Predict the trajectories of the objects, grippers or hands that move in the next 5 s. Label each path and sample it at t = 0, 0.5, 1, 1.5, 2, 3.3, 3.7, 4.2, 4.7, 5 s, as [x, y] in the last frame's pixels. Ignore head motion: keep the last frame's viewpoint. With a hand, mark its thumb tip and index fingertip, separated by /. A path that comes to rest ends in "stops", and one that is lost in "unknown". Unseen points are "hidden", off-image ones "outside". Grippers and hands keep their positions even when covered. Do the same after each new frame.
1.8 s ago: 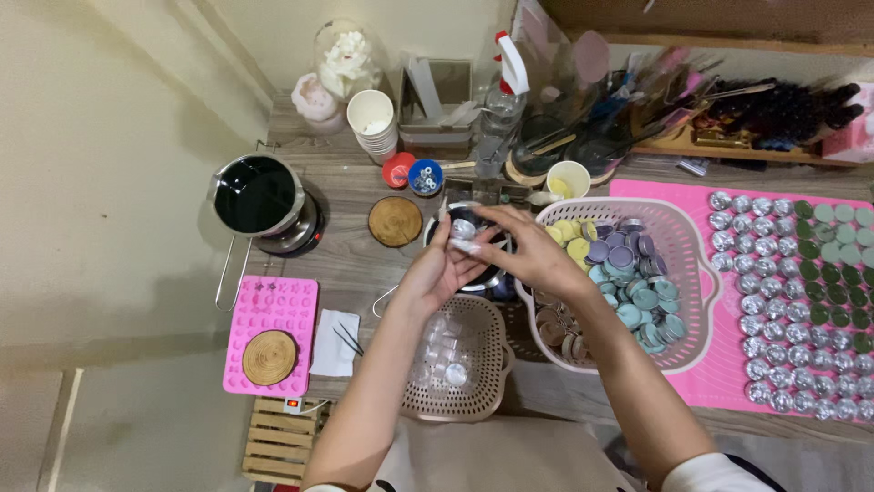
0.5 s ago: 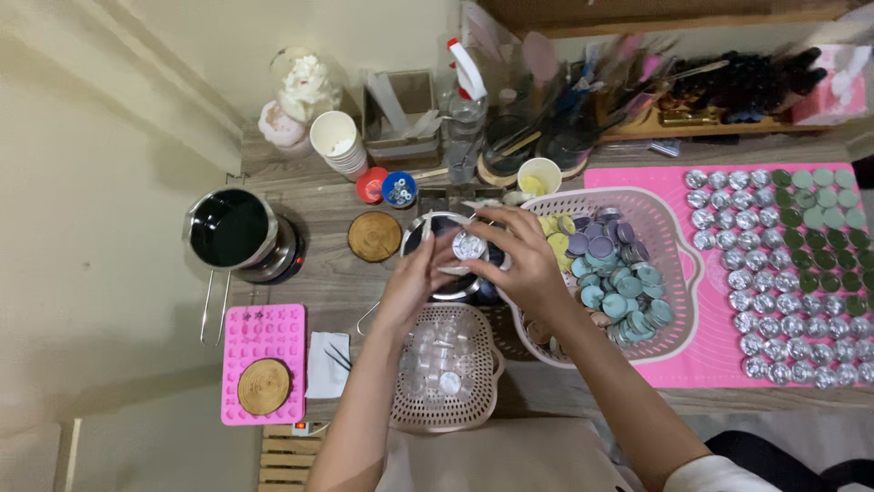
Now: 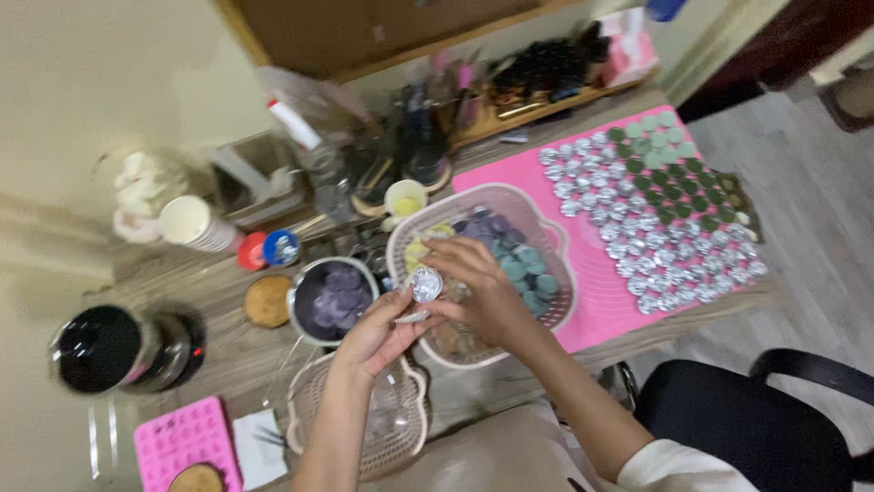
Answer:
silver foil tealight cup: [425, 284] [619, 251] [604, 249] [585, 218] stops
silver foil tealight cup: hidden hidden hidden hidden hidden hidden [521, 234] [524, 229] [421, 291] [390, 293]
purple wax disc: hidden hidden hidden hidden hidden hidden [521, 234] [524, 229] [421, 291] [390, 293]
left hand: [407, 288]/[434, 283] [534, 256]/[549, 261] [492, 229]/[495, 224] [473, 217]/[494, 216] [470, 221]/[491, 221] [322, 296]/[328, 288] [301, 338]/[313, 328] [321, 329]/[338, 319] [404, 294]/[422, 279] [365, 298]/[389, 273]
right hand: [428, 313]/[424, 259] [602, 270]/[627, 247] [583, 258]/[614, 261] [585, 261]/[587, 263] [578, 251]/[581, 254] [507, 249]/[515, 216] [514, 239]/[525, 223] [514, 234]/[524, 233] [440, 311]/[426, 281] [424, 306]/[432, 284]

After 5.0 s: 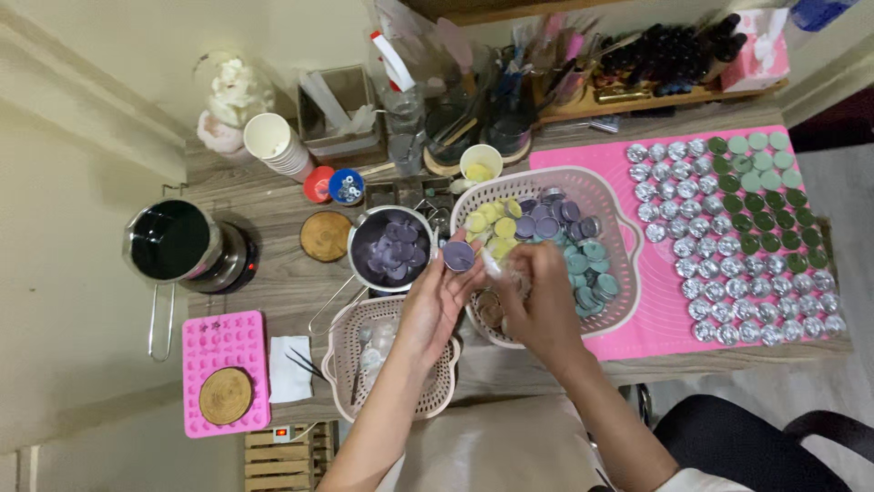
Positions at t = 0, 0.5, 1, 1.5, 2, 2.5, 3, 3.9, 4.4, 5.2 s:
silver foil tealight cup: [459, 256] [436, 259] [408, 264] [357, 268] [311, 271] [379, 250] [377, 246] [391, 254] [394, 254] [399, 251]
purple wax disc: [459, 256] [436, 259] [407, 263] [393, 265] [424, 213] hidden hidden hidden hidden hidden
left hand: [435, 254]/[461, 237] [425, 256]/[439, 236] [390, 258]/[415, 250] [373, 261]/[414, 262] [280, 270]/[333, 263] [398, 266]/[367, 226] [357, 242]/[388, 223] [370, 245]/[397, 229] [375, 243]/[400, 228] [381, 241]/[406, 226]
right hand: [498, 275]/[511, 256] [452, 265]/[457, 265] [422, 261]/[423, 258] [403, 260]/[409, 269] [439, 209]/[446, 214] [425, 225]/[401, 246] [420, 254]/[431, 218] [409, 261]/[425, 212] [407, 262]/[421, 212] [417, 254]/[426, 208]

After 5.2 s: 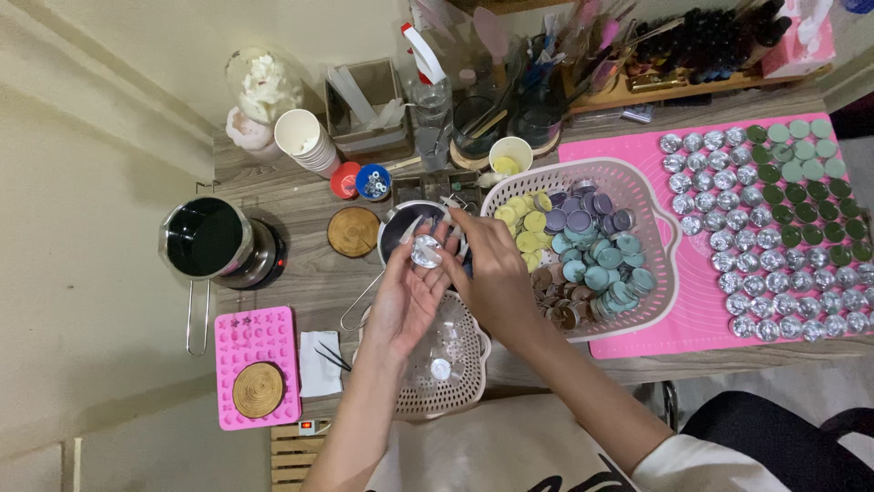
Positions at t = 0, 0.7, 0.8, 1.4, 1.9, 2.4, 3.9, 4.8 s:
left hand: [408, 241]/[432, 225] [400, 243]/[422, 214] [407, 248]/[420, 215] [426, 263]/[405, 218] [413, 252]/[409, 228] [394, 245]/[414, 227] [430, 257]/[415, 219] [424, 255]/[413, 225]
right hand: [445, 256]/[456, 208] [440, 251]/[455, 202] [437, 252]/[451, 207] [464, 247]/[453, 247] [453, 236]/[431, 244] [427, 259]/[436, 246] [447, 243]/[435, 251] [449, 246]/[438, 253]

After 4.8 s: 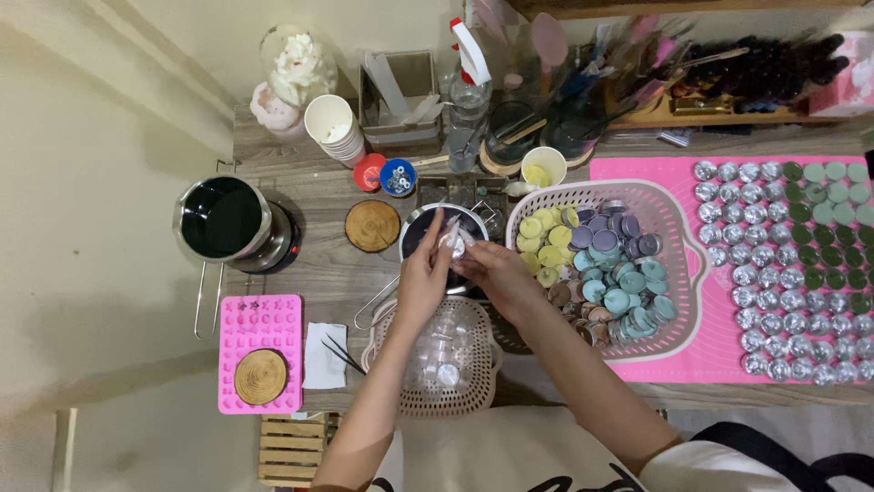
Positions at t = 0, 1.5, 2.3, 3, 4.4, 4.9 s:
silver foil tealight cup: [455, 246] [721, 314] [732, 281] stops
left hand: [447, 249]/[439, 217] [648, 291]/[636, 250] [631, 291]/[616, 248] [607, 293]/[598, 251] [583, 226]/[590, 198] [581, 229]/[588, 208]
right hand: [472, 243]/[461, 249] [704, 314]/[746, 300] [690, 312]/[678, 307] [698, 305]/[683, 299] [737, 308]/[739, 300] [725, 309]/[727, 298]

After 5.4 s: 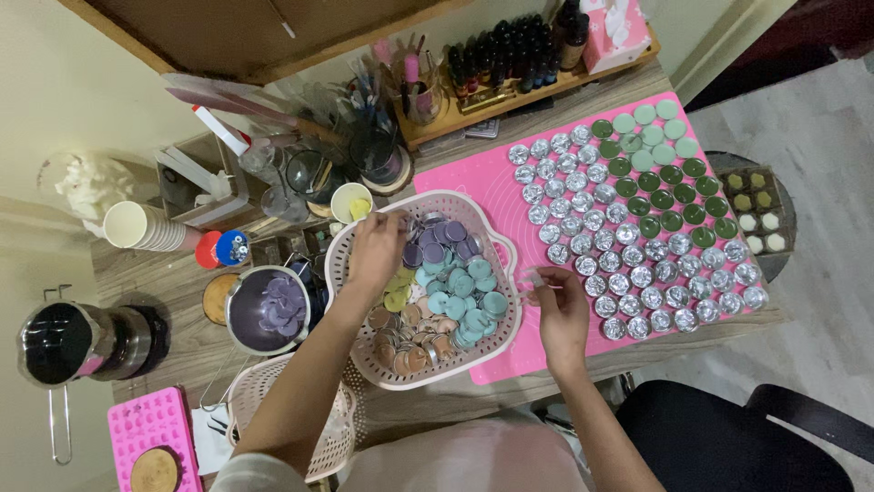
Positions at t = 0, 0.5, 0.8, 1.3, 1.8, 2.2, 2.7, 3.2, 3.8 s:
silver foil tealight cup: hidden [418, 272] [389, 283] [300, 331] [228, 343] [211, 351] [217, 346] [209, 346] [199, 347]
purple wax disc: hidden [418, 272] [389, 283] [300, 331] [227, 342] [210, 350] [216, 343] [236, 315] [258, 284]
left hand: [403, 235]/[400, 217] [394, 286]/[395, 266] [352, 313]/[350, 287] [292, 326]/[328, 313] [225, 344]/[251, 326] [203, 356]/[226, 327] [213, 346]/[230, 321] [199, 332]/[218, 327] [177, 344]/[209, 331]
right hand: [539, 283]/[541, 271] [442, 269]/[439, 249] [400, 281]/[392, 272] [293, 328]/[282, 311] [233, 367]/[208, 339] [213, 362]/[202, 335] [210, 347]/[217, 341] [238, 329]/[243, 335] [272, 283]/[284, 293]

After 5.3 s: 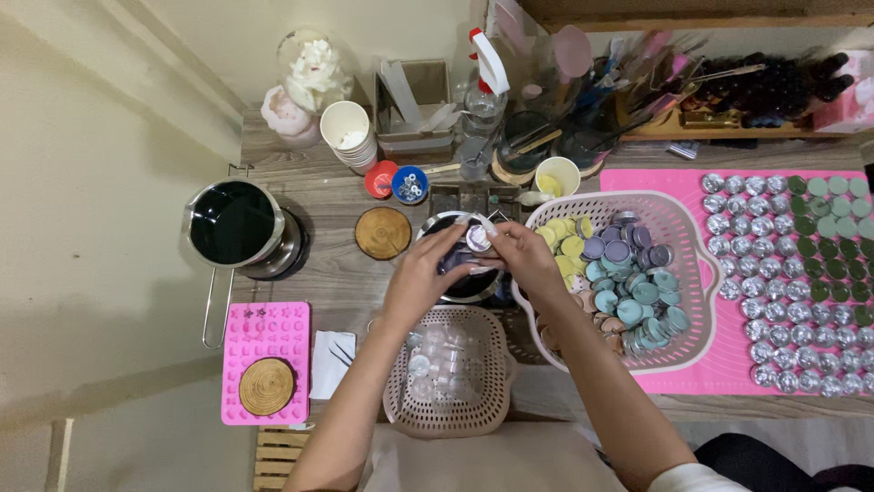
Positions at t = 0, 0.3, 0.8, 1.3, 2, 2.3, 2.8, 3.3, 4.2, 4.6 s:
silver foil tealight cup: [477, 238] [467, 235] [438, 218] [452, 228] [454, 241] [455, 241] [454, 244] [455, 241] stops
left hand: [470, 268]/[463, 222] [467, 255]/[459, 217] [420, 221]/[447, 215] [434, 226]/[454, 209] [433, 231]/[460, 222] [437, 231]/[457, 220] [435, 236]/[456, 231] [436, 236]/[456, 232] [438, 237]/[453, 239] [445, 240]/[447, 220]
right hand: [492, 232]/[483, 234] [486, 231]/[474, 239] [473, 246]/[464, 246] [464, 248]/[462, 247] [465, 253]/[467, 255] [466, 255]/[467, 252] [467, 253]/[468, 250] [469, 250]/[468, 250] [459, 249]/[466, 256] [468, 247]/[462, 252]

